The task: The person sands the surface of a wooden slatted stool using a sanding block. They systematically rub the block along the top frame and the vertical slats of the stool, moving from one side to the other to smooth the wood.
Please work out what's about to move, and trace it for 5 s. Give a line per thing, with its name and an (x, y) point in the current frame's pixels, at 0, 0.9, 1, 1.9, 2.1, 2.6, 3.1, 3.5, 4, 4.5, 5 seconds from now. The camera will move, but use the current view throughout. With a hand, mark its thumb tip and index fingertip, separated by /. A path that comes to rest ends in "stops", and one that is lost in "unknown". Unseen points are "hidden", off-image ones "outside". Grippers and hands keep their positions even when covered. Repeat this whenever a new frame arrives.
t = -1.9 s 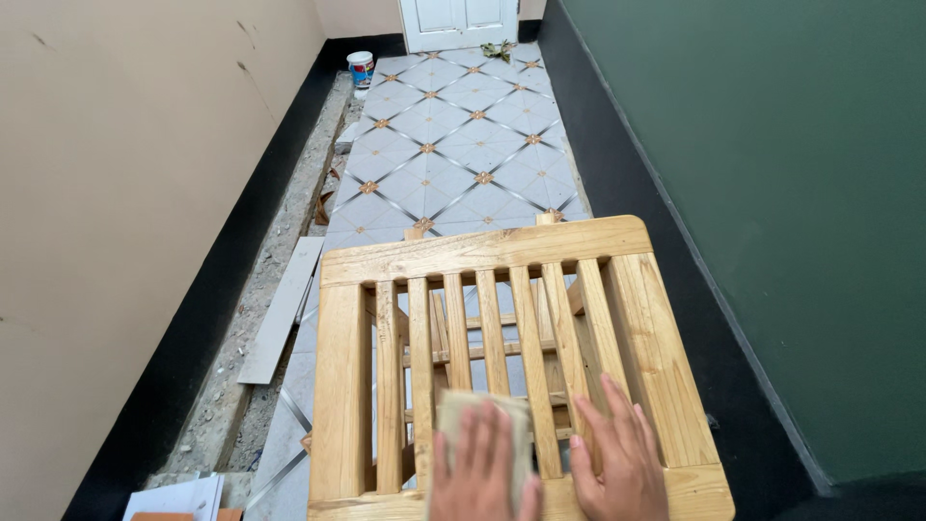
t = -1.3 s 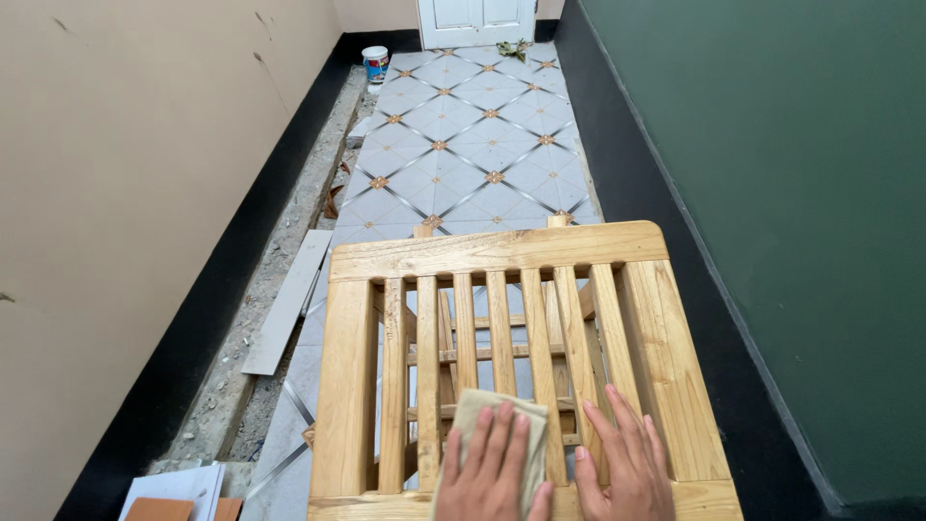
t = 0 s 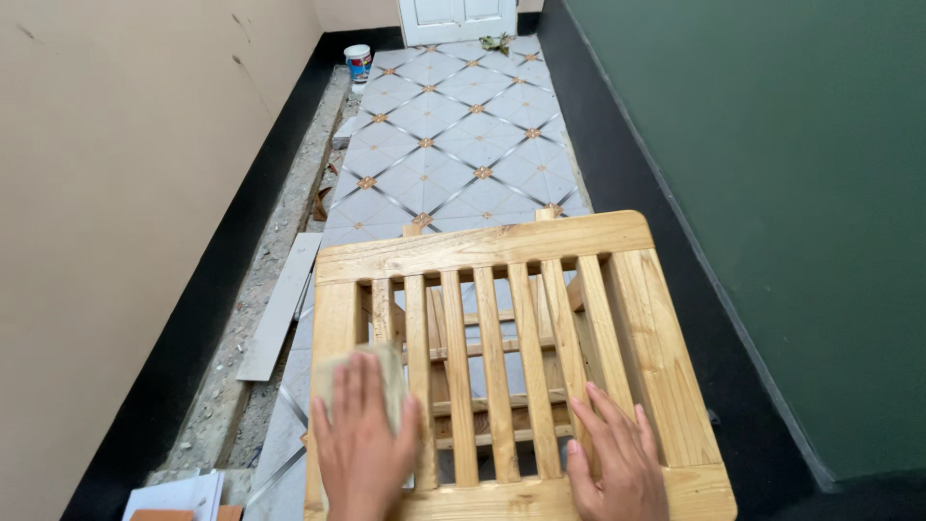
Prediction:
folded beige sanding cloth: (360, 401) (458, 444) (382, 438) (465, 389) (440, 428) (491, 436) (368, 319) (499, 374) (502, 412) (352, 320) (330, 365)
left hand: (421, 402)/(376, 356) (496, 456)/(459, 396) (432, 434)/(386, 383) (509, 395)/(472, 336) (485, 428)/(448, 369) (536, 449)/(509, 383) (419, 301)/(375, 265) (552, 373)/(521, 312) (548, 428)/(534, 361) (413, 310)/(360, 270) (372, 361)/(312, 319)
right hand: (577, 448)/(581, 403) (580, 447)/(581, 403) (582, 447)/(582, 403) (579, 450)/(571, 420) stops

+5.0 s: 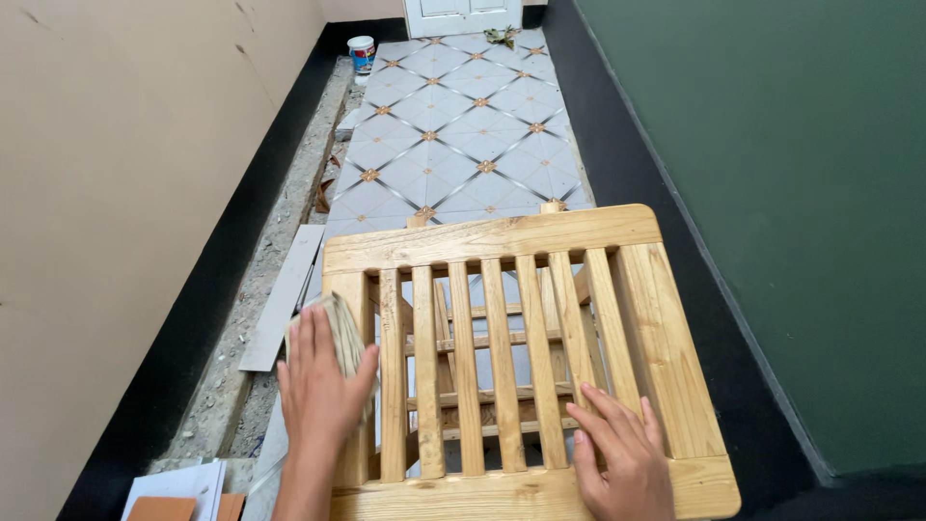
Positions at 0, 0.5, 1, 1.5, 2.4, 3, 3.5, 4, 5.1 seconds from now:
folded beige sanding cloth: (331, 355) (325, 494) (335, 315) (356, 319) (393, 288) (445, 460) (452, 362) (462, 377) (497, 309)
left hand: (373, 351)/(312, 309) (371, 496)/(321, 454) (375, 299)/(340, 261) (403, 308)/(377, 262) (440, 278)/(408, 234) (486, 469)/(460, 419) (499, 354)/(468, 304) (511, 376)/(484, 323) (545, 311)/(520, 261)
right hand: (582, 436)/(575, 408) (583, 437)/(574, 410) (583, 436)/(575, 410) (587, 437)/(577, 412) (589, 442)/(578, 419) (586, 443)/(577, 417) (588, 442)/(579, 417) (593, 442)/(587, 412) (624, 440)/(629, 411)

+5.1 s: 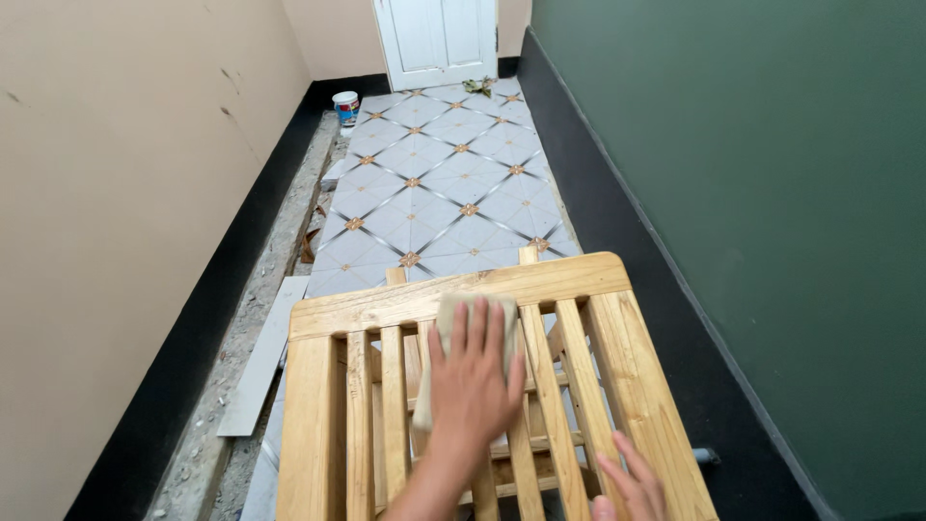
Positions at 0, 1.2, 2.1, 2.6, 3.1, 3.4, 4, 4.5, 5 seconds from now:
folded beige sanding cloth: (469, 359) (547, 470) (565, 317) outside (552, 424) (515, 317) outside (458, 342) outside
left hand: (517, 360)/(491, 309) (593, 500)/(581, 433) (612, 321)/(592, 269) outside/(629, 498) (600, 439)/(584, 375) (561, 318)/(539, 269) outside/(536, 497) (501, 325)/(469, 283) outside/(458, 503)
right hand: (606, 493)/(611, 462) (672, 479)/(675, 451) (691, 461)/(687, 430) (693, 458)/(678, 431) (698, 455)/(683, 431) (698, 460)/(689, 431) stops

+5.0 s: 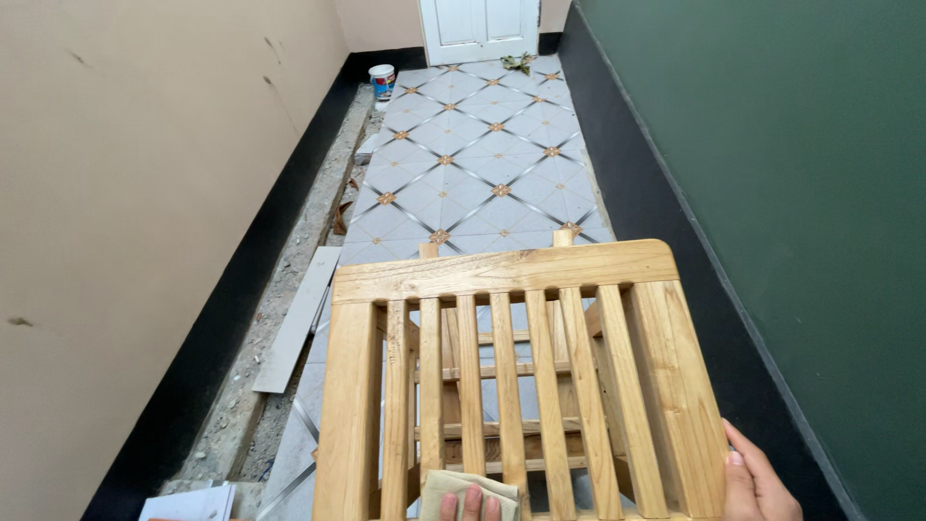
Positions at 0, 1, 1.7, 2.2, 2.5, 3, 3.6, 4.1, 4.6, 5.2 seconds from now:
folded beige sanding cloth: (469, 507) (354, 339) (340, 499) (394, 304) (412, 346) (473, 512) (479, 334) (523, 512) (563, 337) (636, 502)
left hand: outside/(491, 478) (393, 326)/(361, 288) (389, 485)/(351, 446) (447, 302)/(410, 255) (469, 339)/(432, 287) (498, 502)/(486, 477) (526, 326)/(497, 280) (546, 504)/(547, 496) (616, 340)/(594, 283) outside/(706, 505)

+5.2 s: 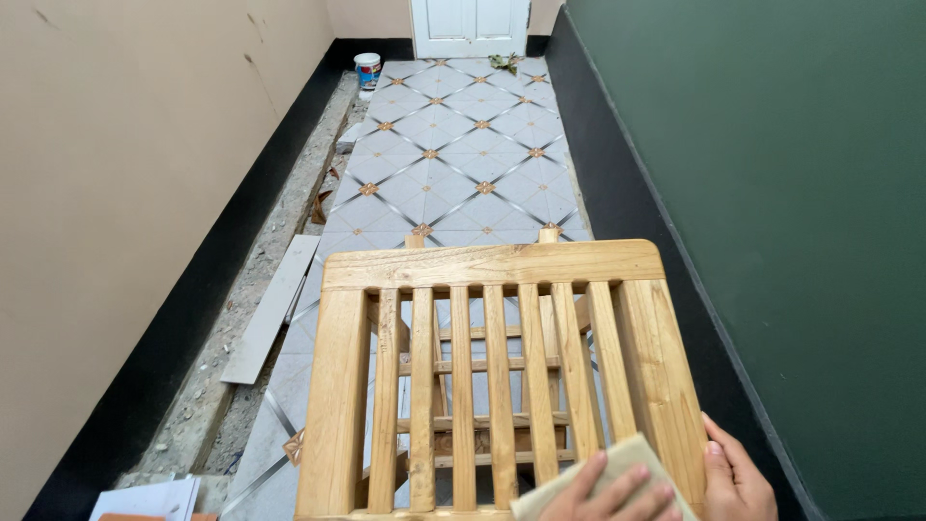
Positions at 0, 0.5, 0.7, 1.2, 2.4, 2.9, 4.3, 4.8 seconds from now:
folded beige sanding cloth: (608, 495) (503, 372) (493, 326) hidden (453, 518) (418, 350) (375, 356) (338, 466)
left hand: outside/(674, 498) (550, 381)/(541, 324) (539, 333)/(521, 281) unknown

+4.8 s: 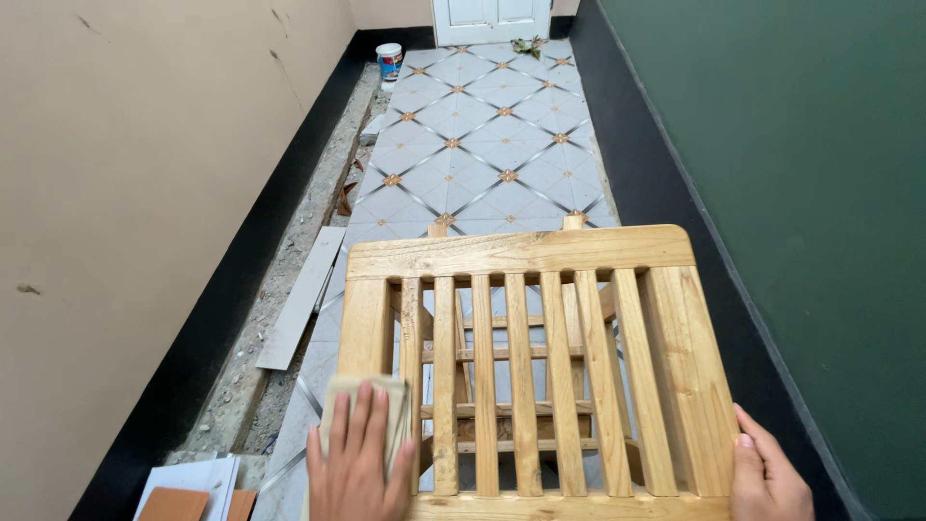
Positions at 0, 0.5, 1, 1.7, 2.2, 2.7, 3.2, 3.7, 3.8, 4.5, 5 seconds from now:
folded beige sanding cloth: (362, 446) (346, 446) (361, 290) (595, 483) (353, 469) (602, 479) (662, 447) (675, 455) (681, 452) (646, 435) (626, 414)
left hand: (405, 444)/(375, 394) (397, 433)/(357, 389) (414, 266)/(375, 234) (611, 500)/(615, 459) (414, 460)/(359, 417) (650, 503)/(645, 456) outside (581, 473)/(555, 419) (572, 474)/(543, 416) (575, 485)/(546, 424) (572, 486)/(545, 426)
right hand: (743, 440)/(738, 413) (744, 445)/(741, 416) (743, 446)/(741, 417) (746, 441)/(740, 413) (748, 444)/(741, 416) (748, 448)/(768, 414) (727, 465)/(734, 427) (645, 479)/(660, 419) (652, 470)/(666, 411) (628, 456)/(638, 399) (611, 436)/(613, 384)

